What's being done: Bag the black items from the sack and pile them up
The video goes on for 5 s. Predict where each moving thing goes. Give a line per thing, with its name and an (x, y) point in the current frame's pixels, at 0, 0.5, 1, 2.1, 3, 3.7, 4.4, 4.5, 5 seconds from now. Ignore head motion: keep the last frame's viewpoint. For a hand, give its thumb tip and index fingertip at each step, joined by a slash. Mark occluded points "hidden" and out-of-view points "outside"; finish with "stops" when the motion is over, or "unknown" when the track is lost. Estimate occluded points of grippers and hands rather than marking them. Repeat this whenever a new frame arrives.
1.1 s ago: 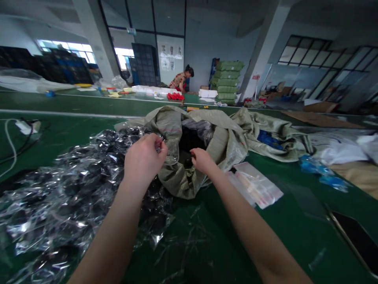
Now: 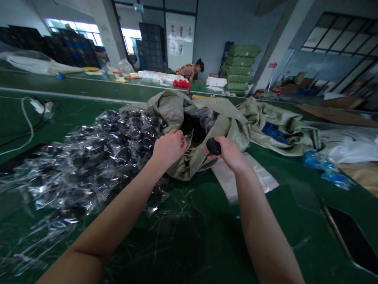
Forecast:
black round cap: (214, 147) (215, 136) (201, 144) (197, 143) (198, 141) (199, 143) (198, 145) (197, 147) (191, 156)
small clear plastic bag: (188, 140) (191, 140) (192, 142) (194, 142) (196, 139) (198, 141) (199, 139) (198, 141) (194, 148)
left hand: (184, 140)/(182, 141) (187, 142)/(184, 142) (188, 144)/(186, 144) (189, 142)/(188, 145) (192, 142)/(191, 145) (193, 143)/(192, 146) (190, 140)/(190, 144) stops
right hand: (214, 135)/(210, 143) (217, 128)/(210, 132) (194, 148)/(196, 140) (195, 147)/(198, 141) (204, 141)/(206, 133) (204, 139)/(203, 141) (209, 131)/(208, 136) (209, 131)/(210, 136) (201, 133)/(202, 138)

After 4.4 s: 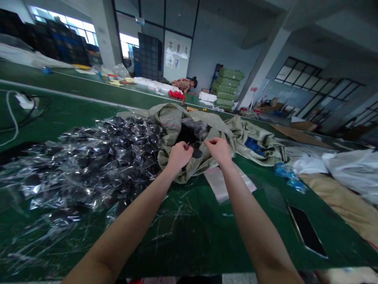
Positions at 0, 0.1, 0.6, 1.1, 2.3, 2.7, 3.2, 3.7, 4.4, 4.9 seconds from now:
black round cap: (197, 153) (196, 155) (191, 161) (187, 164) (188, 164) (183, 156) (183, 156) (183, 157) (189, 158) (183, 157)
small clear plastic bag: (198, 148) (197, 150) (193, 155) (191, 159) (190, 159) (185, 152) stops
left hand: (190, 149)/(190, 151) (189, 150)/(189, 152) (189, 148)/(189, 151) (188, 149)/(189, 152) (189, 148)/(189, 153) (186, 141)/(186, 145) (186, 140)/(186, 144) (187, 140)/(186, 143) (186, 135)/(183, 143) (187, 136)/(183, 141)
right hand: (206, 142)/(205, 146) (206, 142)/(206, 146) (200, 144)/(200, 147) (198, 146)/(197, 150) (199, 149)/(198, 154) (186, 159)/(191, 158) (187, 156)/(188, 156) (186, 156)/(185, 159) (202, 146)/(202, 149) (200, 146)/(199, 145)

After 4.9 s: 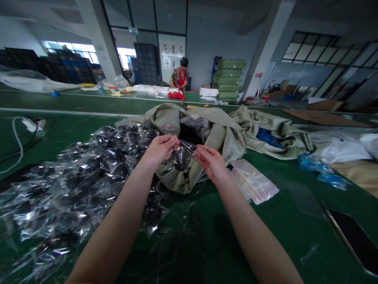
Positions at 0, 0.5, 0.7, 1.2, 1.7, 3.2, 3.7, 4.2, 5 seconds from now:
black round cap: (180, 164) (186, 164) (183, 164) (194, 168) (191, 169) (193, 165) (208, 163) (201, 158) (198, 154)
small clear plastic bag: (183, 155) (186, 155) (184, 155) (193, 161) (191, 165) (191, 157) (208, 155) (204, 151) (198, 146)
left hand: (180, 139)/(178, 145) (179, 138)/(176, 144) (179, 139)/(176, 145) (190, 149)/(194, 149) (191, 155)/(193, 156) (160, 130)/(163, 132) (169, 136)/(167, 139) (196, 145)/(196, 149) (189, 141)/(189, 147)
right hand: (199, 148)/(198, 147) (198, 149)/(197, 150) (196, 151)/(197, 151) (194, 152)/(193, 152) (195, 155)/(190, 155) (201, 148)/(197, 149) (215, 140)/(212, 142) (219, 138)/(216, 139) (210, 143)/(210, 144)

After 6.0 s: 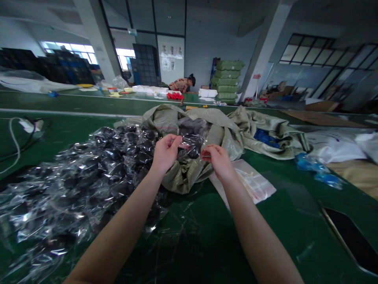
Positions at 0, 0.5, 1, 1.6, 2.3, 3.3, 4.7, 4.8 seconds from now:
black round cap: (194, 152) (197, 151) (196, 154) (198, 154) (198, 153) (192, 146) (200, 146) (197, 147)
left hand: (183, 136)/(181, 144) (186, 139)/(184, 145) (185, 143)/(185, 146) (185, 146)/(184, 144) (186, 145)/(183, 144) (185, 140)/(181, 140) (194, 145)/(189, 148) (193, 144)/(187, 147)
right hand: (204, 147)/(203, 152) (205, 144)/(207, 146) (206, 147)/(206, 144) (209, 147)/(207, 146) (211, 149)/(212, 153) (205, 146)/(206, 147) (209, 144)/(212, 141) (209, 142)/(211, 141)

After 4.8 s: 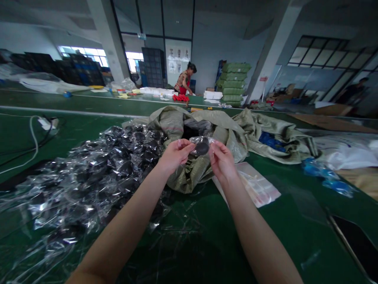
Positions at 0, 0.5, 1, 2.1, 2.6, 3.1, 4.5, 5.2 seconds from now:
black round cap: (202, 147) (193, 153) (182, 156) hidden hidden hidden hidden hidden
small clear plastic bag: (201, 146) (192, 152) (182, 156) hidden hidden hidden hidden hidden
small clear plastic bag: hidden hidden hidden hidden hidden hidden (226, 190) (193, 200)
left hand: (199, 144)/(192, 147) (189, 151)/(183, 153) (177, 155)/(170, 158) (139, 134)/(136, 132) (132, 125)/(137, 127) (187, 145)/(184, 146) (195, 159)/(187, 173) (175, 217)/(186, 184)
right hand: (214, 142)/(215, 142) (199, 153)/(195, 152) (198, 152)/(191, 151) (215, 144)/(220, 154) unknown

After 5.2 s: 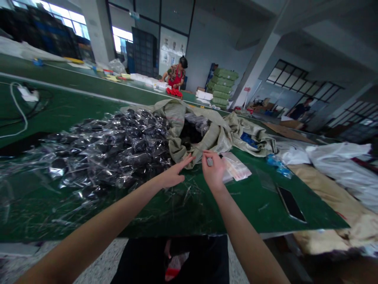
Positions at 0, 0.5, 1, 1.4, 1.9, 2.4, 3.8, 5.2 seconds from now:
small clear plastic bag: (204, 163) (195, 159) (192, 160) (188, 160) (181, 156) (178, 155) (183, 150) (186, 152)
left hand: (189, 177)/(195, 158) (178, 155)/(190, 155) (177, 148)/(191, 161) (183, 151)/(186, 154) (180, 147)/(183, 149) (180, 149)/(183, 149) (183, 144)/(185, 146) (189, 144)/(188, 149)
right hand: (205, 156)/(202, 157) (201, 153)/(199, 154) (197, 163)/(195, 161) (191, 173)/(191, 173) (177, 176)/(175, 176) (174, 173)/(171, 176) (175, 180)/(179, 181) (188, 150)/(191, 143)

